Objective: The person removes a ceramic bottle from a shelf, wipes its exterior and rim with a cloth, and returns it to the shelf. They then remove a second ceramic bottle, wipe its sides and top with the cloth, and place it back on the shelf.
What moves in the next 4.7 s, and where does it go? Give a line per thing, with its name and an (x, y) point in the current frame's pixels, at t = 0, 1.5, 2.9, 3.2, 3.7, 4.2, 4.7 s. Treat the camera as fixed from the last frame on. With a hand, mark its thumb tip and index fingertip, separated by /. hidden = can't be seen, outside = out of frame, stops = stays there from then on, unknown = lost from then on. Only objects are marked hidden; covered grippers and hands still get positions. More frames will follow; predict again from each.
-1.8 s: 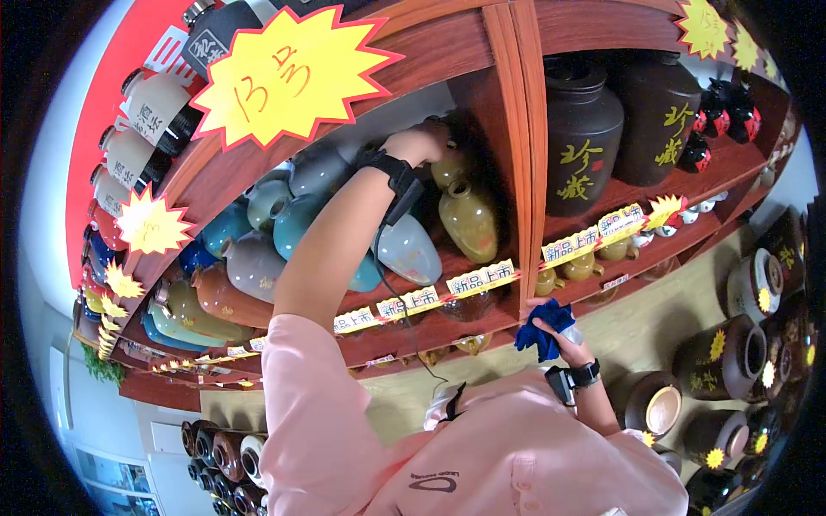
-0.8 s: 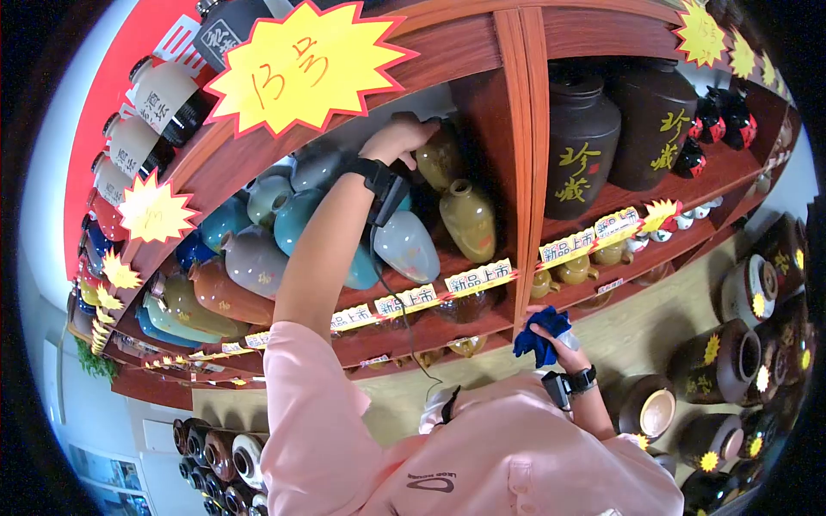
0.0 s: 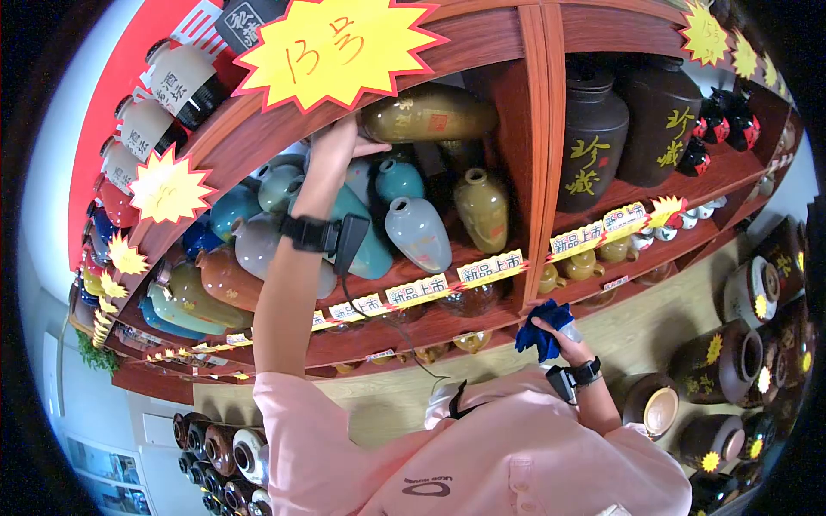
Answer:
olive-green ceramic bottle: (429, 116) (606, 282) (567, 323) (548, 330) (510, 350) (484, 365) (511, 348)
blue cloth with white tag: (543, 328) (616, 340) (588, 301) (553, 320) (494, 368) (479, 372) (474, 370)
left hand: (350, 93)/(359, 103) (597, 330)/(602, 263) (581, 353)/(594, 286) (550, 360)/(569, 302) (497, 387)/(521, 331) (477, 405)/(505, 349) (483, 393)/(510, 337)
right hand: (536, 322)/(532, 304) (654, 303)/(627, 285) (573, 317)/(604, 244) (536, 347)/(579, 263) (493, 360)/(533, 331) (489, 369)/(489, 358) (476, 363)/(522, 340)

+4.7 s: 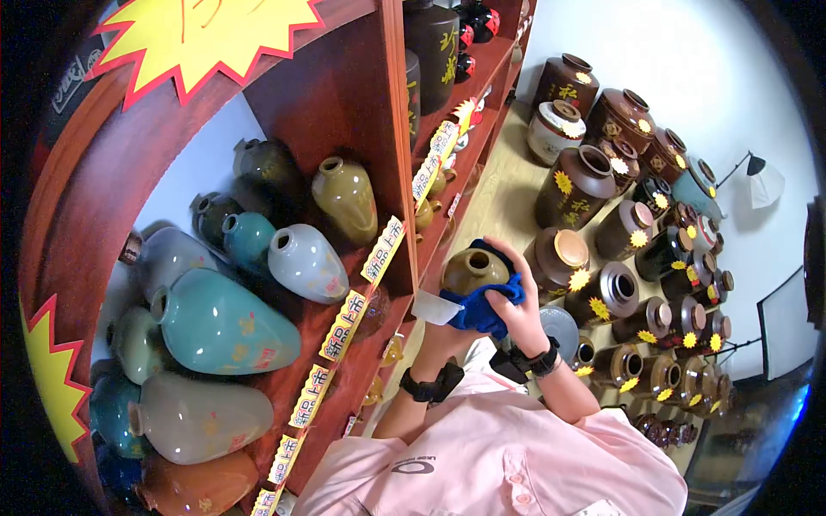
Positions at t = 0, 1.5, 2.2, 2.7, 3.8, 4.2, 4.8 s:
olive-green ceramic bottle: (472, 279) (455, 300) (469, 310) (444, 294) (454, 297) (459, 317) (455, 296)
blue cloth with white tag: (488, 302) (497, 336) (493, 327) (473, 346) (477, 324) (485, 305) (477, 356)
left hand: (493, 327)/(462, 274) (475, 325)/(429, 279) (498, 347)/(458, 285) (455, 328)/(423, 279) (475, 326)/(431, 272) (488, 348)/(454, 289) (474, 339)/(427, 279)
right hand: (484, 295)/(494, 243) (501, 316)/(495, 292) (486, 312)/(477, 268) (479, 327)/(464, 304) (478, 298)/(486, 249) (481, 282)/(475, 247) (477, 341)/(474, 299)

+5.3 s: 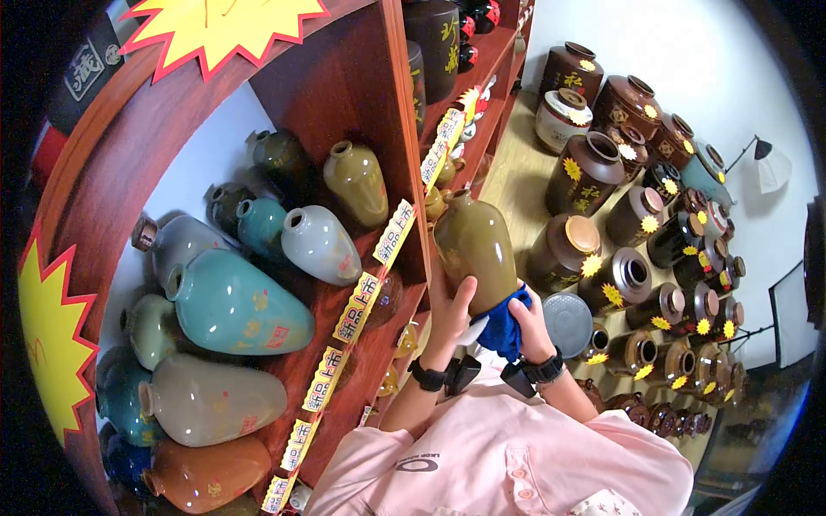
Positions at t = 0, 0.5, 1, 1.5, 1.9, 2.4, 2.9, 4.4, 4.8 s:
olive-green ceramic bottle: (475, 253) (469, 267) (468, 271) (468, 268) (486, 285) (452, 258) (472, 258) (479, 268) (463, 261)
blue cloth with white tag: (502, 325) (531, 283) (510, 276) (511, 275) (497, 255) (504, 291) (524, 290) (518, 279) (509, 296)
left hand: (475, 278)/(450, 241) (485, 282)/(447, 250) (479, 287)/(448, 253) (493, 296)/(449, 250) (511, 310)/(470, 255) (470, 285)/(434, 250) (466, 273)/(434, 245) (509, 301)/(452, 246) (478, 289)/(436, 246)
right hand: (507, 300)/(498, 276) (548, 251)/(546, 243) (518, 306)/(515, 242) (507, 283)/(505, 249) (491, 282)/(492, 234) (491, 311)/(499, 258) (516, 301)/(513, 265) (513, 280)/(509, 257) (505, 298)/(492, 281)

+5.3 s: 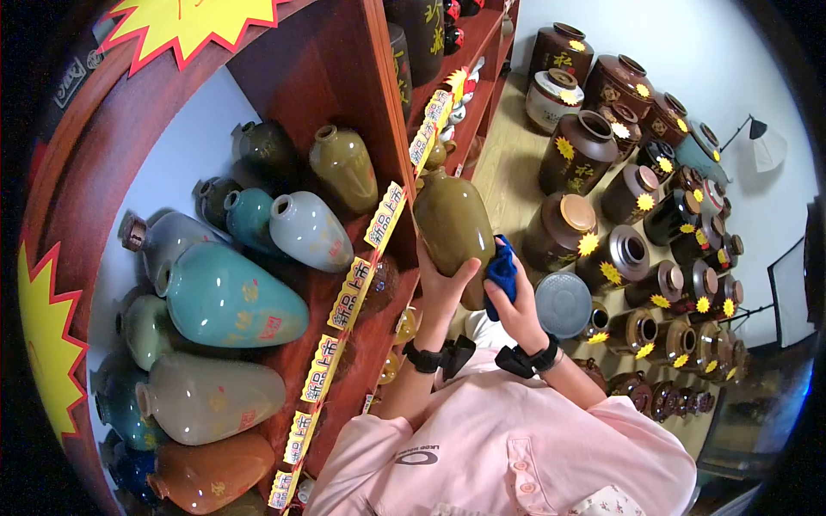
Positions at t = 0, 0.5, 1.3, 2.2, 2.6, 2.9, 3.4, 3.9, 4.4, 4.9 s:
olive-green ceramic bottle: (456, 235) (492, 259) (497, 261) (464, 225) (472, 232) (512, 265) (502, 259) (475, 233) (476, 233) (503, 272)
blue cloth with white tag: (501, 273) (532, 234) (535, 227) (514, 277) (513, 271) (563, 255) (553, 262) (528, 283) (518, 268) (533, 234)
left hand: (478, 258)/(428, 223) (507, 306)/(472, 229) (513, 298)/(477, 235) (467, 251)/(423, 213) (497, 264)/(457, 218) (519, 313)/(494, 233) (529, 308)/(475, 237) (469, 266)/(445, 228) (498, 271)/(449, 216) (508, 317)/(484, 239)
right hand: (487, 285)/(500, 246) (517, 249)/(524, 205) (525, 232)/(530, 198) (506, 272)/(498, 251) (497, 278)/(510, 231) (545, 276)/(557, 210) (526, 293)/(545, 219) (514, 292)/(512, 258) (497, 288)/(518, 232) (524, 257)/(522, 210)

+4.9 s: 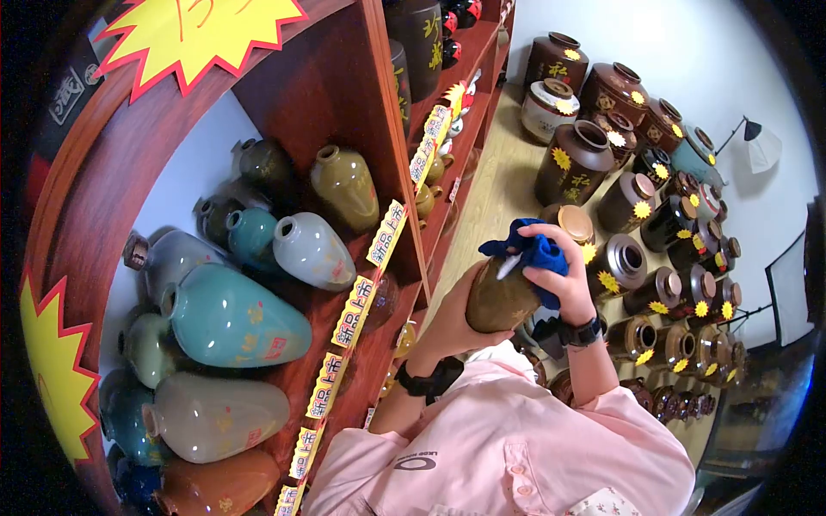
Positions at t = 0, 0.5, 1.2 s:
olive-green ceramic bottle: (505, 292) (468, 261) (476, 246)
blue cloth with white tag: (534, 255) (514, 273) (515, 303)
left hand: (510, 334)/(486, 259) (492, 297)/(445, 246) (490, 281)/(458, 234)
right hand: (526, 278)/(524, 232) (497, 285)/(500, 237) (495, 317)/(500, 272)

